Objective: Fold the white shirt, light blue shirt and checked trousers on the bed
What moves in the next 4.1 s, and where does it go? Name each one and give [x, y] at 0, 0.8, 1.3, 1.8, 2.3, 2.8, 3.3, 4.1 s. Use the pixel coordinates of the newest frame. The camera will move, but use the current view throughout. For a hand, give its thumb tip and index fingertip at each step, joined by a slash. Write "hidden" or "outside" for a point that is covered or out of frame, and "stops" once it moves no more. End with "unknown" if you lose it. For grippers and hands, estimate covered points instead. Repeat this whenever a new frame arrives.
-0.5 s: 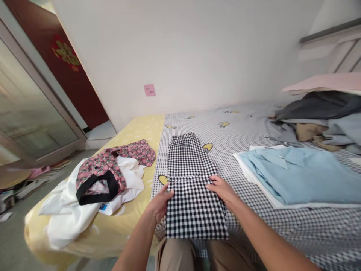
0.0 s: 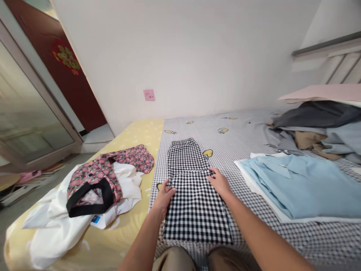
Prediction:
left hand: [175, 188]/[168, 180] [177, 230]/[173, 204] [166, 204]/[168, 194] [182, 184]/[180, 175] [185, 183]/[181, 175] [186, 183]/[182, 175] [190, 202]/[193, 189] [173, 218]/[183, 215]
right hand: [208, 175]/[208, 169] [184, 188]/[183, 179] [182, 187]/[181, 178] [184, 187]/[181, 178] [223, 198]/[219, 185] [213, 241]/[201, 220] [217, 240]/[207, 218] [220, 227]/[207, 210]

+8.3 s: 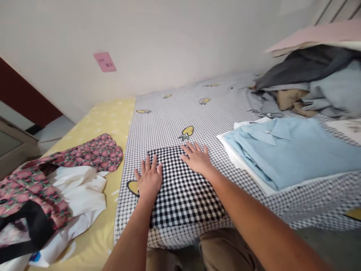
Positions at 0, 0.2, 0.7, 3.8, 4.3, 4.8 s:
black-and-white checked trousers: [182, 187] [182, 187] [182, 187] [163, 186] [185, 185] [182, 187]
left hand: [160, 164]/[155, 156] [160, 164]/[154, 156] [161, 164]/[155, 156] [131, 196]/[127, 187] [137, 203]/[134, 188] [209, 189]/[205, 171]
right hand: [180, 154]/[181, 146] [194, 156]/[196, 146] [196, 189]/[193, 174] [185, 165]/[189, 159] [216, 166]/[211, 161] unknown

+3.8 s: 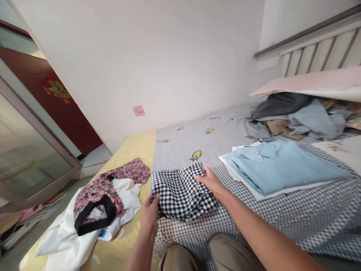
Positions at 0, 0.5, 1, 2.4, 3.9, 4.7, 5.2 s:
black-and-white checked trousers: [182, 193] [197, 194] [195, 194] [199, 193] [172, 191] [178, 197] [187, 194]
left hand: [160, 197]/[157, 193] [165, 202]/[162, 193] [216, 197]/[212, 183] [123, 191]/[124, 187] unknown
right hand: [196, 176]/[199, 173] [220, 178]/[217, 176] unknown

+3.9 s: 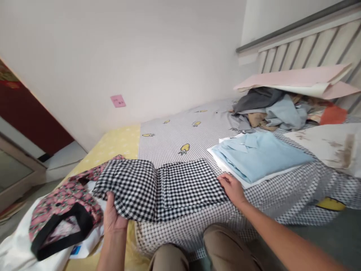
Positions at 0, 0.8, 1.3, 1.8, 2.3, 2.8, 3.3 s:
black-and-white checked trousers: [161, 190] [167, 195] [176, 190] [174, 192] [166, 193] [165, 192] [168, 192]
right hand: [219, 178]/[220, 181] [167, 208]/[166, 193] [244, 142]/[234, 144] [234, 145]/[231, 142] [184, 195]/[171, 184] [194, 171]/[192, 164] [192, 176]/[189, 165]

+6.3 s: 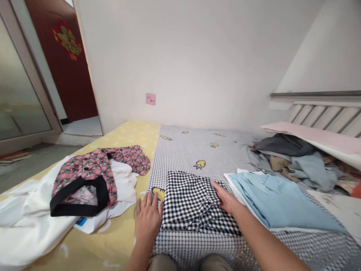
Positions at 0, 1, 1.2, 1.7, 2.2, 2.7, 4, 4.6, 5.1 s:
left hand: [160, 202]/[158, 194] [159, 202]/[156, 192] [157, 201]/[156, 192] [155, 202]/[155, 193] [155, 203]/[155, 192] [155, 202]/[156, 192] [187, 185]/[181, 177] [187, 186]/[182, 178] [173, 198]/[173, 189]
right hand: [211, 181]/[209, 181] [194, 199]/[193, 189] [196, 197]/[194, 188] [211, 188]/[212, 193] unknown

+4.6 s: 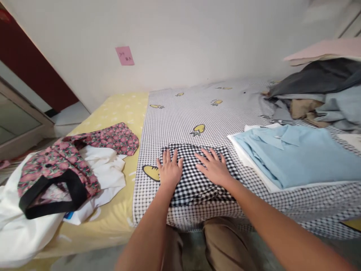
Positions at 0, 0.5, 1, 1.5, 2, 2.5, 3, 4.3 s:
left hand: [182, 158]/[176, 149] [166, 174]/[167, 163] [152, 207]/[148, 191] [163, 205]/[162, 189] [161, 209]/[164, 193] [159, 208]/[160, 187] [151, 215]/[155, 194] [172, 165]/[169, 155]

